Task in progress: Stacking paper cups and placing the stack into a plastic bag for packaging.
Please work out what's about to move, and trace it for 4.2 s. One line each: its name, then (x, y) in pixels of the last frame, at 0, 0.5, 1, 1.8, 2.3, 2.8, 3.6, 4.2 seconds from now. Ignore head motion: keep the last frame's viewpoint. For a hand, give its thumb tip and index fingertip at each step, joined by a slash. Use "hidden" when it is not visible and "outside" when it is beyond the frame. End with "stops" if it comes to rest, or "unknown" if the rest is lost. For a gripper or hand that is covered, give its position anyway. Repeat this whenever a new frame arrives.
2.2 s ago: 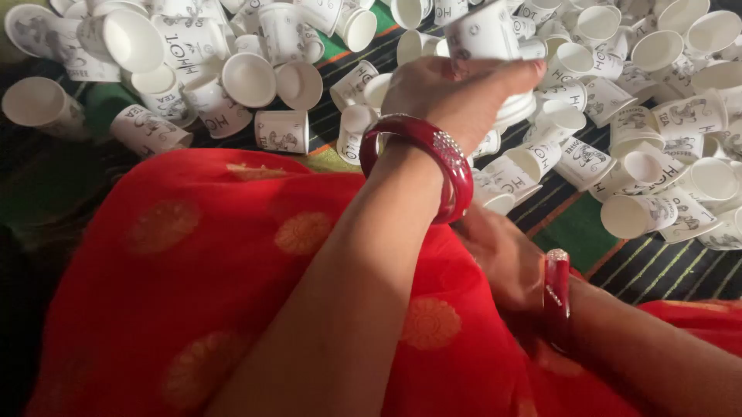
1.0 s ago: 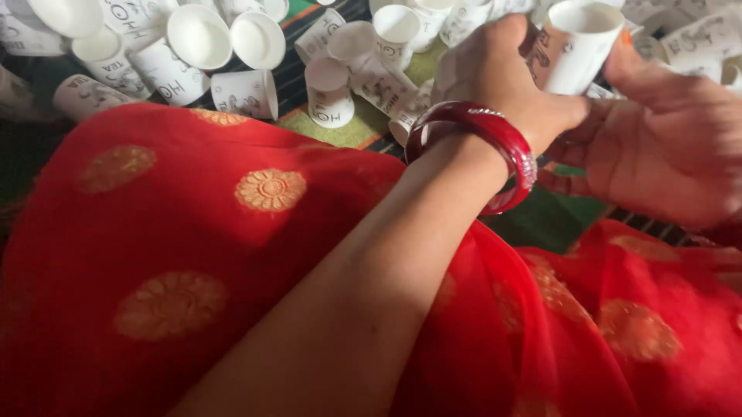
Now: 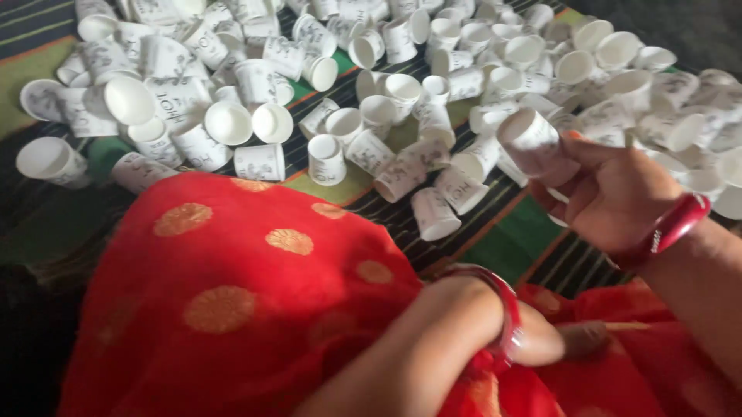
stack of white printed paper cups: (536, 145) (527, 124) (535, 97) (464, 167) (467, 162) (474, 158) (500, 129) (512, 106)
white printed paper cup: (400, 177) (400, 177) (400, 177) hidden hidden (390, 125) (447, 83) hidden
left hand: (584, 231)/(517, 267) (478, 209)/(447, 225) (420, 226)/(387, 232) (419, 200)/(395, 145) (420, 200)/(402, 152) (417, 128)/(378, 108) (476, 90)/(462, 89) (454, 174)/(439, 143)
right hand: (577, 128)/(557, 128) (568, 113)/(554, 106) (565, 88)/(543, 89) (494, 149)/(470, 155) (495, 142)/(472, 145) (502, 141)/(479, 142) (521, 120)/(496, 122) (542, 101)/(517, 100)

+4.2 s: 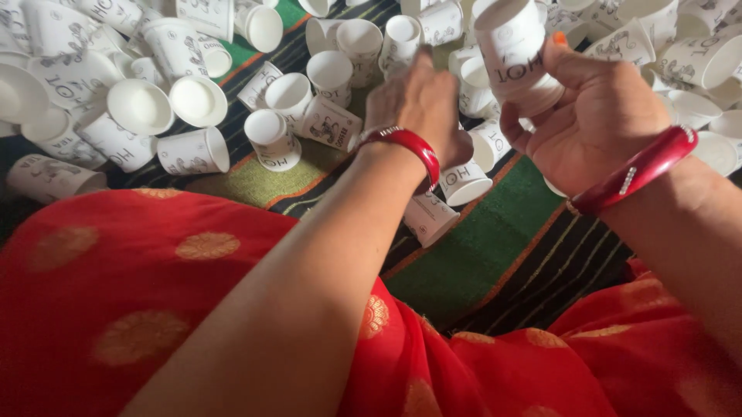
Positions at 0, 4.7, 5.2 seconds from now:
stack of white printed paper cups: (518, 56) (430, 155) (385, 115)
left hand: (453, 143)/(435, 107) (457, 164)/(430, 136) (413, 134)/(369, 126)
right hand: (554, 46)/(524, 48) outside (425, 194)/(436, 132)

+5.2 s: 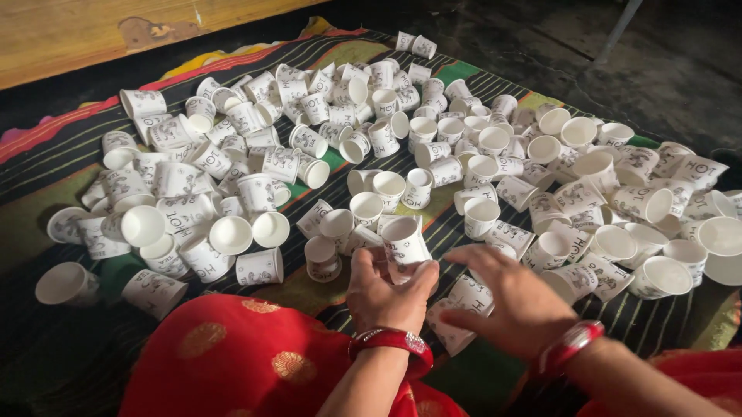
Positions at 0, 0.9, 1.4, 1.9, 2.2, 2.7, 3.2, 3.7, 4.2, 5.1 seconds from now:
stack of white printed paper cups: (406, 249) (409, 255) (410, 256) (438, 270) (441, 277) (452, 273) (449, 267) (449, 268) (448, 266) (442, 272)
white printed paper cup: (450, 328) (480, 314) (512, 244) (488, 239) (477, 246) hidden hidden hidden hidden hidden
white printed paper cup: (503, 258) (503, 258) (503, 258) (503, 258) (503, 258) (503, 258) (503, 258) (503, 258) (505, 268) (492, 243)
left hand: (431, 266)/(391, 257) (430, 266)/(398, 257) (431, 270)/(400, 258) (450, 295)/(419, 270) (455, 301)/(427, 273) (464, 299)/(440, 265) (461, 294)/(420, 260) (461, 295)/(420, 261) (460, 293)/(419, 260) (449, 294)/(420, 266)
right hand: (445, 319)/(449, 260) (478, 349)/(489, 288) (485, 258)/(505, 219) (489, 243)/(498, 215) (488, 244)/(496, 223) (468, 266)/(475, 242) (493, 290)/(496, 253) (493, 299)/(519, 257) (481, 318)/(505, 269) (501, 233)/(524, 222)

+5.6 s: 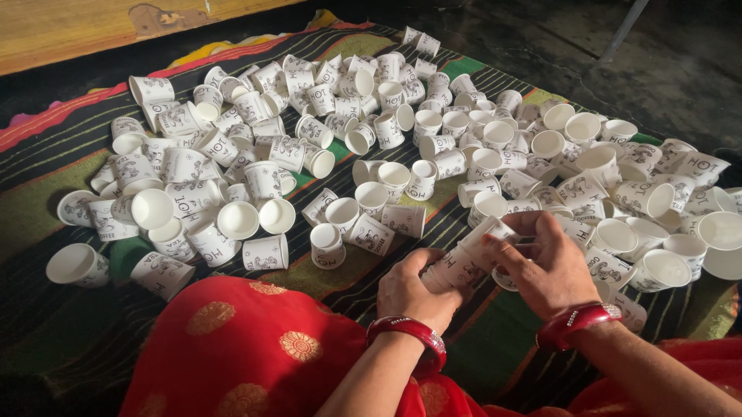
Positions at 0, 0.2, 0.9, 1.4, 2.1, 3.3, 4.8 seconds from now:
stack of white printed paper cups: (450, 271) (457, 263) (450, 258) (452, 260) (452, 261) (460, 265) (463, 259)
white printed paper cup: (506, 277) (506, 277) (506, 277) (495, 275) (503, 226) (466, 253) hidden
white printed paper cup: (487, 243) (471, 249) hidden hidden hidden hidden hidden
white printed paper cup: (626, 310) (626, 310) (626, 310) (626, 310) (626, 310) (626, 310) (559, 295)
left hand: (461, 290)/(440, 253) (467, 289)/(441, 253) (463, 285)/(425, 252) (465, 286)/(423, 252) (461, 284)/(431, 254) (474, 292)/(442, 252) (474, 286)/(434, 250)
right hand: (495, 241)/(513, 226) (478, 256)/(491, 240) (502, 243)/(519, 214) (490, 286)/(491, 248) (507, 224)/(555, 201) (471, 267)/(490, 218) (545, 290)/(587, 292)

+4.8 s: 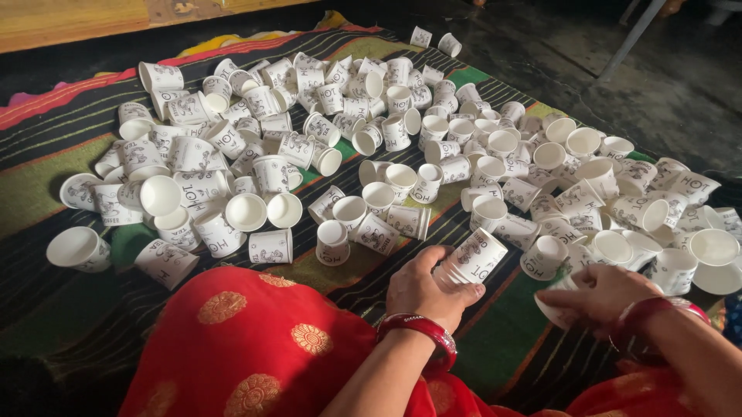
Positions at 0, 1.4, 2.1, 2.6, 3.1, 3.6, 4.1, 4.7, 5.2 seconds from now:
stack of white printed paper cups: (470, 262) (474, 277) (481, 272) (480, 273) (480, 268) (480, 267) (467, 254) (459, 248) (474, 244)
white printed paper cup: (562, 301) (509, 250) (500, 259) hidden hidden hidden hidden hidden hidden
white printed paper cup: (545, 257) hidden hidden hidden (548, 258) (542, 259) (516, 214) (508, 225) (502, 233)
left hand: (479, 289)/(441, 251) (484, 302)/(457, 260) (485, 306)/(457, 256) (495, 304)/(457, 258) (491, 297)/(450, 256) (490, 296)/(449, 255) (480, 280)/(442, 241) stops
right hand: (544, 297)/(584, 301) (513, 257)/(518, 224) (491, 273)/(499, 234) (489, 282)/(494, 240) (535, 255)/(564, 230) (542, 264)/(557, 264) (547, 223)/(557, 214) (527, 236)/(529, 198) (524, 248)/(510, 204)

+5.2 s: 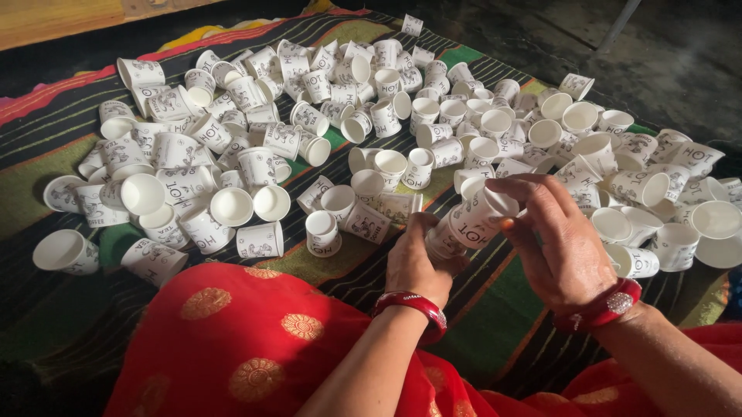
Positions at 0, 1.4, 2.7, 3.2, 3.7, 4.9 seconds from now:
stack of white printed paper cups: (461, 227) (441, 243) (432, 239) (428, 242) (431, 249) (429, 243)
white printed paper cup: (400, 207) hidden (396, 199) (405, 181) (421, 206) (437, 227)
left hand: (466, 260)/(433, 221) (404, 215)/(409, 201) (417, 208)/(382, 190) (421, 199)/(380, 194) (441, 224)/(411, 194) (394, 230)/(390, 187)
right hand: (510, 228)/(494, 184) (472, 259)/(464, 207) (463, 269)/(461, 214) (455, 281)/(450, 217) (456, 292)/(450, 208) (452, 294)/(437, 218)

